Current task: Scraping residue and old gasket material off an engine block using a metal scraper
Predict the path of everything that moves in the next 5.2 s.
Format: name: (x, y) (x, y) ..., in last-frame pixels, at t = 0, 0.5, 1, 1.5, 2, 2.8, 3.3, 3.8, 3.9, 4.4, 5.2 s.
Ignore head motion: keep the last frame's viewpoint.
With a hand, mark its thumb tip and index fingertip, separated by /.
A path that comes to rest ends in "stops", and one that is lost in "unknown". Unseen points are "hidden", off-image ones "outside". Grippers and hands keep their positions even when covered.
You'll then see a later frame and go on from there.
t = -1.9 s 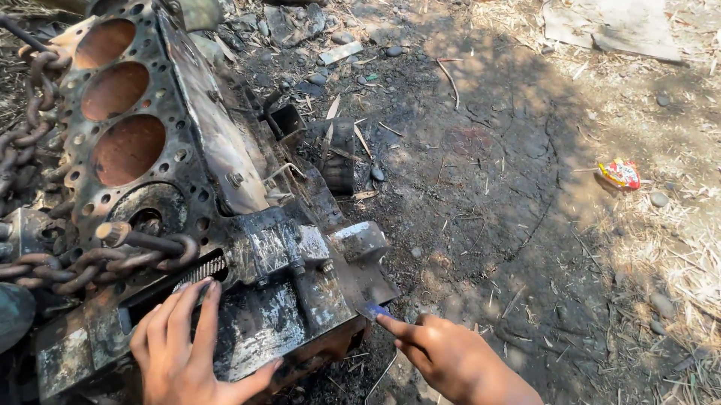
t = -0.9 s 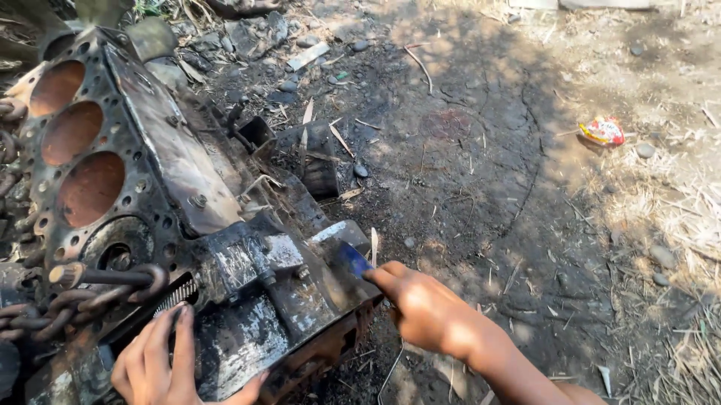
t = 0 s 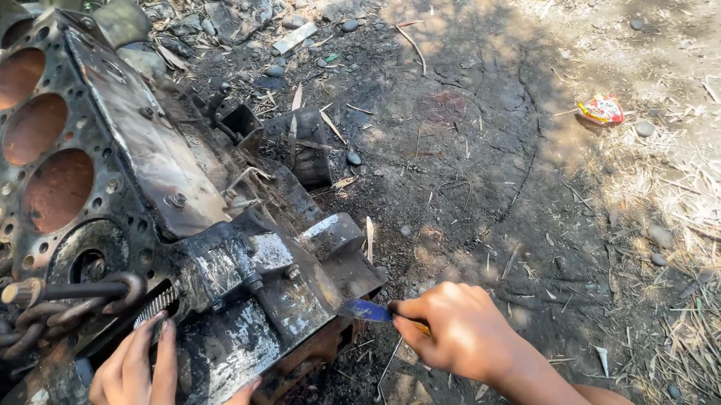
blue-bladed metal scraper with wooden handle: (385, 315) (381, 322) (374, 325) (370, 285) (420, 274) (340, 220) (347, 214) (339, 222) (343, 223) (350, 216) (340, 255)
left hand: (173, 336)/(156, 321) (170, 340)/(153, 322) (243, 372)/(170, 318) (174, 337)/(169, 328) (172, 331)/(164, 319) (198, 346)/(193, 335) (203, 344)/(195, 334) (202, 332)/(191, 323) (205, 340)/(196, 328) (203, 342)/(194, 329) (200, 339)/(189, 328)
right hand: (409, 324)/(418, 329) (406, 336)/(411, 345) (393, 349)/(394, 351) (392, 310)/(378, 292) (396, 243)/(403, 246) (326, 164)/(332, 196) (338, 150)/(350, 182) (322, 158)/(334, 187) (325, 161)/(334, 183) (331, 153)/(339, 171) (326, 199)/(323, 220)

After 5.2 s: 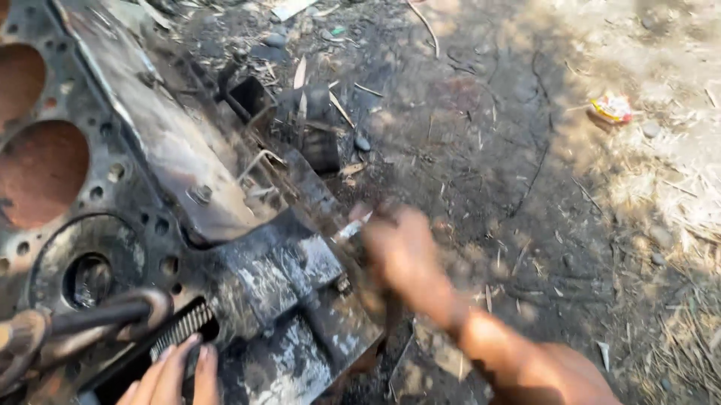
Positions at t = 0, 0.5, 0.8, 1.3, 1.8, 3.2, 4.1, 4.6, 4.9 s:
blue-bladed metal scraper with wooden handle: (389, 270) (373, 245) (393, 244) (389, 253) (440, 284) (482, 348) (489, 338) (493, 348) (473, 363)
left hand: (209, 353)/(195, 341) (201, 350)/(192, 340) (202, 354)/(193, 343) (198, 357)/(191, 341) (183, 356)/(178, 347) (148, 350)/(145, 342) (152, 350)/(150, 344) stops
right hand: (374, 205)/(368, 227) (357, 207)/(356, 212) (379, 183)/(388, 197) (366, 211)/(370, 227) (479, 230)/(441, 262) (604, 366)/(557, 384) (554, 380)/(550, 389) (600, 389)/(563, 380) (542, 398)/(521, 386)

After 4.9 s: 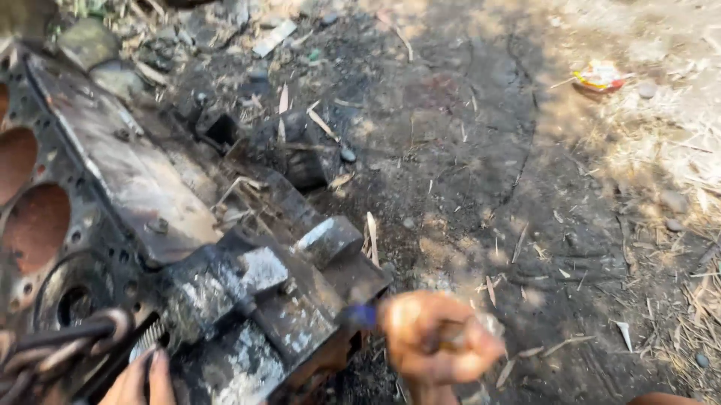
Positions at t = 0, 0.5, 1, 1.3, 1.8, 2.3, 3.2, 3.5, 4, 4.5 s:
blue-bladed metal scraper with wooden handle: (379, 316) (373, 307) (357, 303) (372, 303) (352, 279) (354, 268) (352, 253) (376, 219) (366, 195) (344, 206)
left hand: (157, 363)/(153, 357) (154, 363)/(149, 356) (154, 366)/(150, 359) (160, 365)/(157, 360) (169, 367)/(167, 361) (175, 370)/(170, 365) (183, 379)/(179, 371) (184, 366)/(175, 358) (197, 366)/(185, 361) (211, 369)/(196, 362)
right hand: (434, 336)/(425, 331) (507, 322)/(488, 326) (502, 354)/(455, 361) (452, 319)/(445, 320) (438, 293)/(400, 312) (450, 277)/(420, 292) (401, 273)/(391, 281) (453, 164)/(406, 196) (440, 140)/(405, 158) (372, 146)/(382, 178)

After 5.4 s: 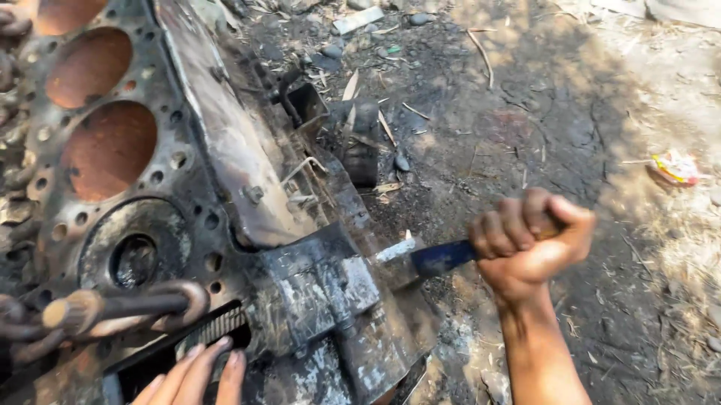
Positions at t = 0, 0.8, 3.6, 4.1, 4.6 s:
blue-bladed metal scraper with wooden handle: (473, 247) (488, 291) (481, 305) (478, 370) (445, 364)
right hand: (537, 198)/(527, 233) (570, 224)/(530, 254) (510, 270)/(494, 271) outside (463, 399)/(452, 379)

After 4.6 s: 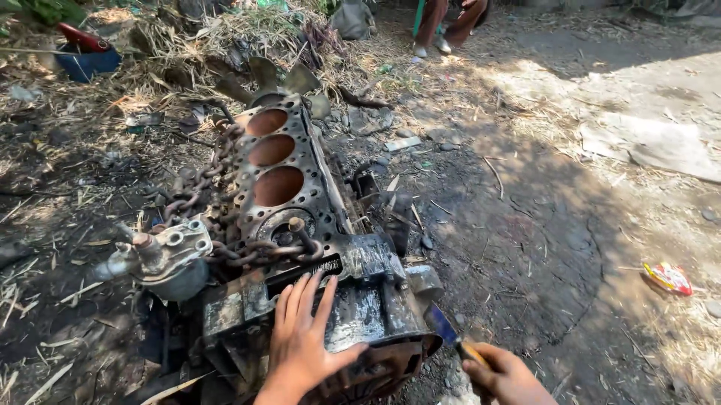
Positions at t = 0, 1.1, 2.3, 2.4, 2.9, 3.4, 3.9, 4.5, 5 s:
blue-bladed metal scraper with wooden handle: (456, 341) (416, 331) (392, 328) (389, 328) (392, 333) (394, 332) (409, 343) (397, 327) (396, 325)
left hand: (366, 345)/(333, 278) (367, 307)/(335, 267) (354, 297)/(332, 264) (352, 297)/(332, 264) (364, 314)/(336, 264) (362, 307)/(343, 268) (366, 313)/(340, 267) (366, 308)/(344, 267) (368, 306)/(344, 268)
right hand: (468, 364)/(461, 356) (427, 335)/(437, 364) (399, 327)/(388, 336) (397, 328)/(390, 336) (397, 341)/(387, 334) (393, 343)/(394, 332) (416, 355)/(414, 341) (401, 332)/(393, 332) (401, 330)/(398, 331)

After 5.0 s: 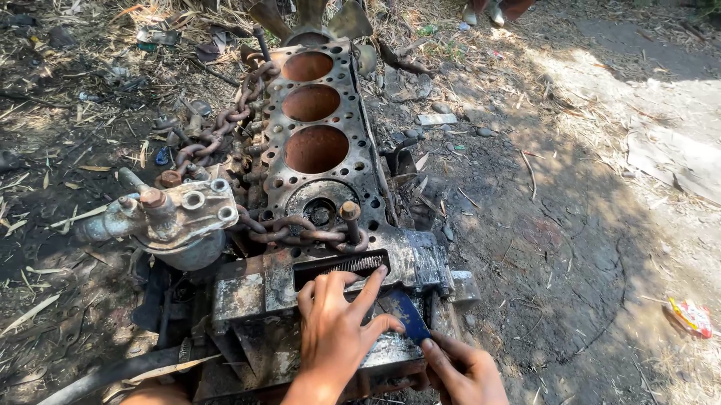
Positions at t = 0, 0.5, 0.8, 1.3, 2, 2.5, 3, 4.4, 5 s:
blue-bladed metal scraper with wooden handle: (424, 340) (428, 334) (423, 318) (445, 361) (450, 349) (435, 321) (439, 322) (436, 318) (432, 338)
left hand: (404, 321)/(384, 273) (407, 320)/(381, 272) (402, 312)/(379, 268) (405, 335)/(409, 313) (357, 337)/(359, 319) (385, 385)/(385, 374) (383, 376)/(380, 370) (369, 368)/(379, 351) (363, 344)/(362, 330)
right hand: (430, 349)/(422, 345) (430, 343)/(433, 333) (426, 329)/(423, 318) (449, 378)/(442, 359) (453, 368)/(445, 346) (434, 333)/(434, 318) (444, 337)/(444, 316) (441, 335)/(438, 315) (437, 352)/(432, 341)

